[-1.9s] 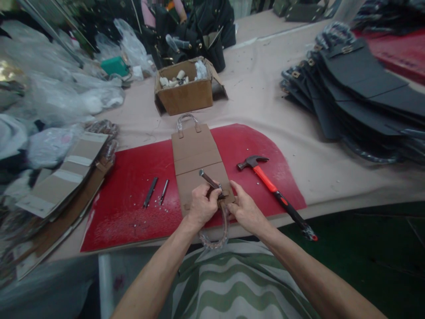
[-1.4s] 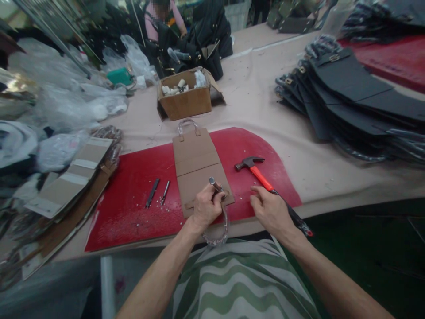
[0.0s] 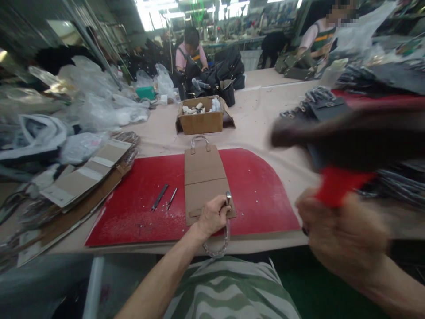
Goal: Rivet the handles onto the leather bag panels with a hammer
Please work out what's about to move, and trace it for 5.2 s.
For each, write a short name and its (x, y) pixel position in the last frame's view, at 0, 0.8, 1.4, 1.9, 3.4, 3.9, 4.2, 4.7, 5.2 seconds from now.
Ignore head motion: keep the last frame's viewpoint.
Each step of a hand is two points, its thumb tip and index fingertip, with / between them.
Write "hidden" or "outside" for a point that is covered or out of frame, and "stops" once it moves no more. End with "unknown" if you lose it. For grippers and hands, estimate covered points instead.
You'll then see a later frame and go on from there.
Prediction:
claw hammer with orange and black handle: (339, 191) (265, 204) stops
two-pronged metal punch: (228, 199) (224, 199) (142, 197) (140, 202) stops
flat black chisel punch: (159, 198) (159, 198) (159, 198) (159, 198) (162, 192) (163, 193) (165, 188) (194, 200) (196, 208)
left hand: (227, 209)/(230, 208) (227, 206)/(230, 203) (142, 202)/(136, 209) (203, 215)/(202, 215) (162, 194)/(160, 194) (163, 197)/(158, 200) (168, 189)/(166, 192) (198, 202)/(196, 198) (199, 210)/(198, 205)
right hand: (296, 205)/(302, 217) (237, 209)/(231, 202) (227, 209)/(226, 208) (226, 208)/(225, 209) (220, 210)/(217, 207) (221, 209)/(217, 208) (220, 210)/(217, 209) (221, 210)/(217, 208) (223, 213)/(220, 211)

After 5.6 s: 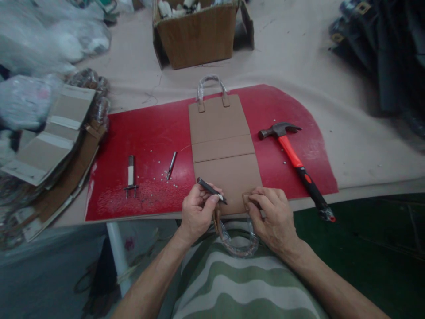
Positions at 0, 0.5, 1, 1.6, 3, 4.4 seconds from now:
right hand: (250, 201)/(247, 201) (279, 211)/(276, 208) (254, 205)/(247, 209) (271, 204)/(246, 203) (235, 206)/(230, 209) (230, 206)/(222, 203)

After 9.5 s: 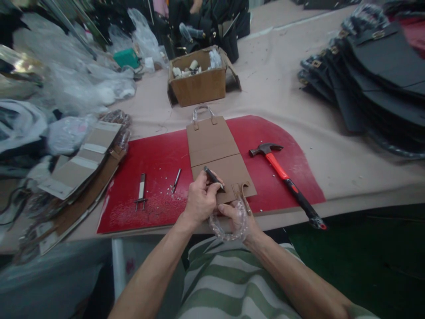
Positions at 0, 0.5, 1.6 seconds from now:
flat black chisel punch: (214, 178) (216, 186) (222, 189)
left hand: (218, 184)/(218, 180) (219, 190)/(222, 187) (222, 196)/(226, 190)
right hand: (218, 207)/(216, 203) (238, 230)/(237, 232) (280, 189)/(281, 189)

